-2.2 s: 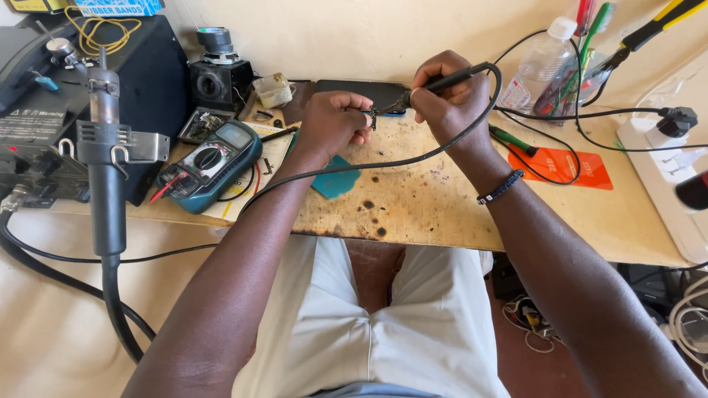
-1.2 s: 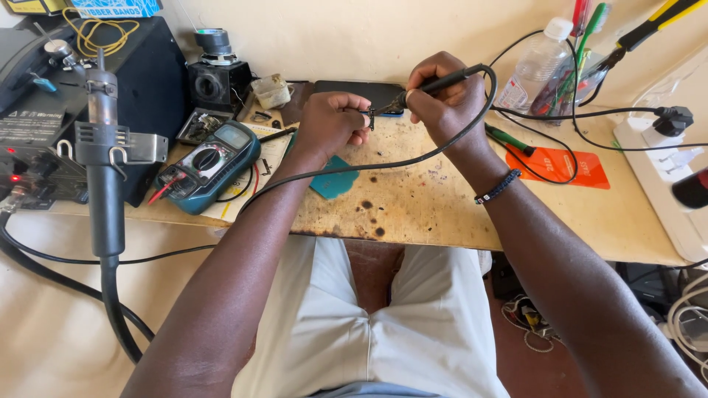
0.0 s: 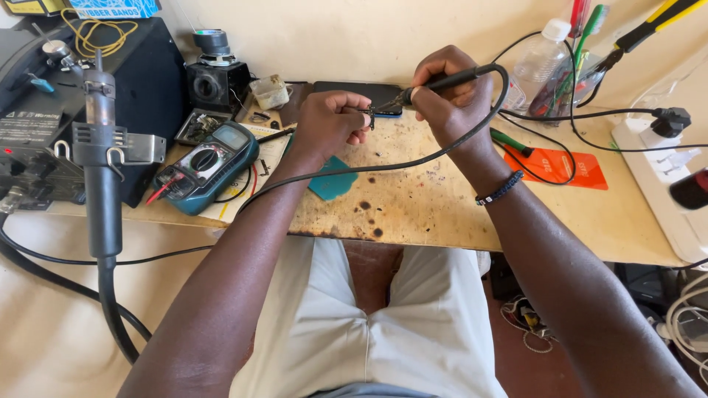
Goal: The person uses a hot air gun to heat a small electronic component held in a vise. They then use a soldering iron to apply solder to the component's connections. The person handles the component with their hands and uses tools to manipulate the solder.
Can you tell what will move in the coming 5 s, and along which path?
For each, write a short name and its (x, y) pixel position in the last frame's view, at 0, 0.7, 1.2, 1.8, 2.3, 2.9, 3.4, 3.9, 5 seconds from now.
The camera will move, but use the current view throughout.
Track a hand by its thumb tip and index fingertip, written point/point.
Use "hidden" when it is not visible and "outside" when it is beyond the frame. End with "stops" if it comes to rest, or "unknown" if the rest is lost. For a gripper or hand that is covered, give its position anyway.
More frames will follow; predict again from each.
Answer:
small black circuit board: (372, 117) (372, 118) (372, 116) (372, 113) (372, 111) (373, 109) (373, 111) (373, 110) (371, 154)
left hand: (366, 119)/(371, 107) (365, 119)/(371, 107) (367, 118)/(371, 105) (366, 114)/(370, 101) (367, 114)/(371, 101) (368, 114)/(371, 102) (369, 114)/(371, 101) (369, 113)/(370, 100) (290, 84)/(271, 81)
right hand: (416, 92)/(417, 90) (415, 89)/(416, 94) (416, 89)/(417, 93) (429, 83)/(427, 84) (423, 84)/(424, 86) (421, 72)/(428, 80) (418, 74)/(424, 82) (418, 73)/(426, 82) (425, 70)/(430, 83)

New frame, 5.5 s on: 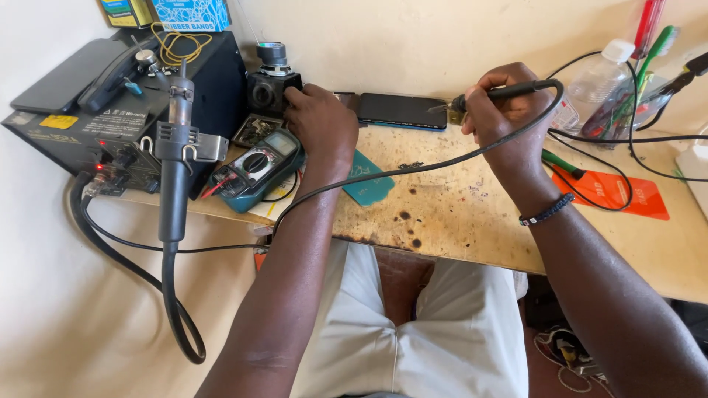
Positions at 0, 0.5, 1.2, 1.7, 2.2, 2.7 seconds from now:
left hand: (340, 103)/(314, 99) (338, 104)/(309, 97) (334, 106)/(319, 99) (349, 103)/(317, 95) (318, 108)/(322, 101) (384, 96)/(393, 79)
right hand: (472, 87)/(475, 99) (469, 89)/(474, 101) (464, 84)/(463, 97) (456, 85)/(458, 97) (458, 85)/(460, 99) (466, 81)/(466, 99)

